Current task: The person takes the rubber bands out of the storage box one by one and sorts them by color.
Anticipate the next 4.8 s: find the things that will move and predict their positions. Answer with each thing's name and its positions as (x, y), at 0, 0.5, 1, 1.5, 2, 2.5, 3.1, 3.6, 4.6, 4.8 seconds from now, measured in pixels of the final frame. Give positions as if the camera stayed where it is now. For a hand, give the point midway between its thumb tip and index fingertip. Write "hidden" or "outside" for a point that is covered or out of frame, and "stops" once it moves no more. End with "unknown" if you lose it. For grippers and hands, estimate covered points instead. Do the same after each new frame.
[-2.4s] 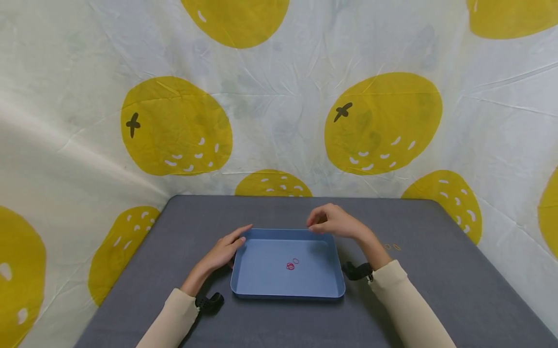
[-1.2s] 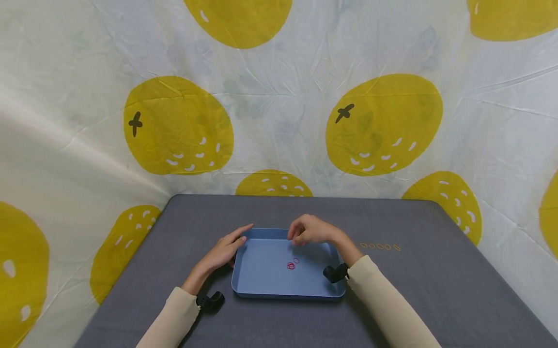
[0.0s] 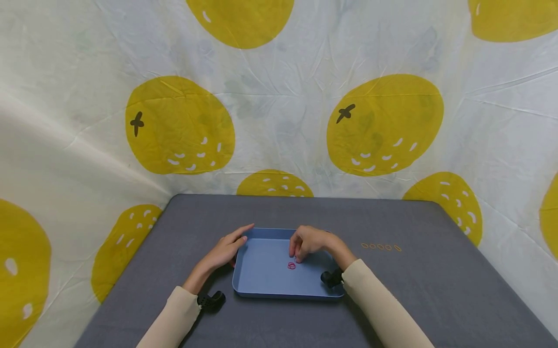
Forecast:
red rubber band: (296, 260) (296, 260) (296, 259) (295, 258) (295, 256) (296, 254) (300, 247) (309, 242) (337, 241) (343, 242)
right hand: (301, 260) (301, 262) (301, 261) (301, 258) (301, 256) (301, 253) (307, 246) (315, 241) (344, 239) (351, 240)

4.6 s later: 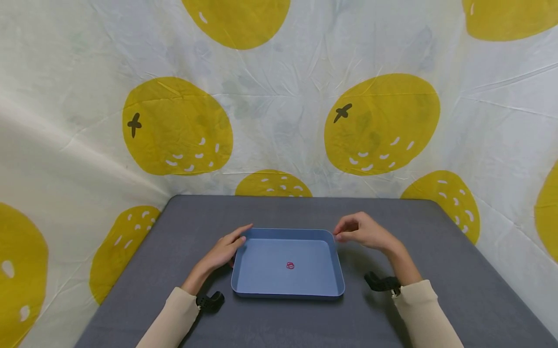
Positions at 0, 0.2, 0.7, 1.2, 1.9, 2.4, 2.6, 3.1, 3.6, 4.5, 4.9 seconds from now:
red rubber band: (336, 241) (342, 241) (352, 243) (357, 244) (366, 247) (366, 250) (366, 250) (365, 252) stops
right hand: (343, 238) (349, 239) (359, 242) (365, 242) (373, 244) (374, 247) (374, 249) stops

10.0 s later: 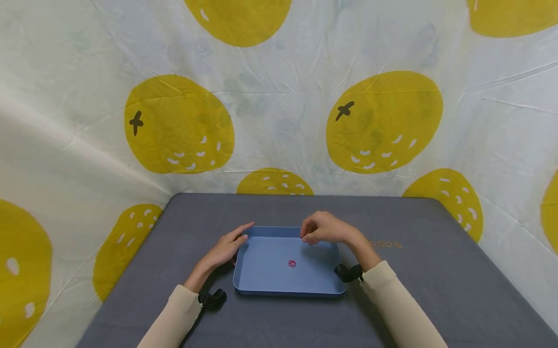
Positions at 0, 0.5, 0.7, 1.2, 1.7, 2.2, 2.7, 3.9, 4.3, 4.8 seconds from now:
red rubber band: hidden hidden (292, 263) (291, 262) (291, 261) (292, 258) (296, 252) (334, 238) (353, 239) (365, 243)
right hand: (308, 241) (298, 252) (297, 256) (297, 261) (296, 262) (298, 258) (301, 253) (341, 239) (360, 240) (372, 245)

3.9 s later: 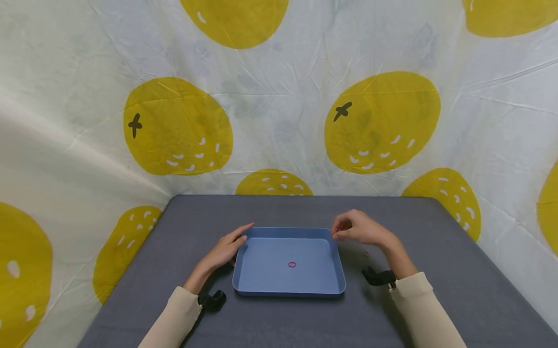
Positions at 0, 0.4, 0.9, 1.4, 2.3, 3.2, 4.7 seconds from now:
red rubber band: (333, 239) (352, 240) (364, 243) (373, 247) (375, 254) stops
right hand: (340, 239) (359, 241) (371, 245) (381, 247) (382, 255) (382, 255) (376, 244)

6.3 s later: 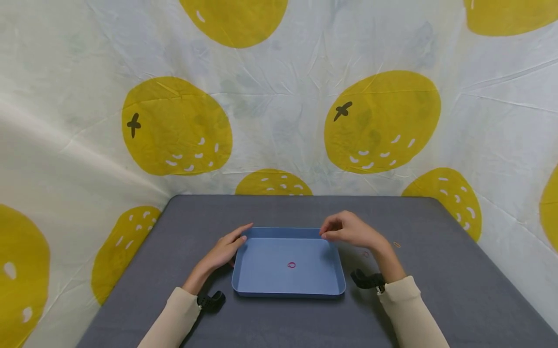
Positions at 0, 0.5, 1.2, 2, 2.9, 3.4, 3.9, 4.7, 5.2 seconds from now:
red rubber band: hidden (291, 264) (291, 264) (290, 263) (295, 259) (301, 257) (313, 250) (332, 247) (347, 247)
right hand: (328, 238) (305, 243) (295, 263) (298, 266) (300, 258) (306, 253) (318, 249) (338, 246) (354, 246)

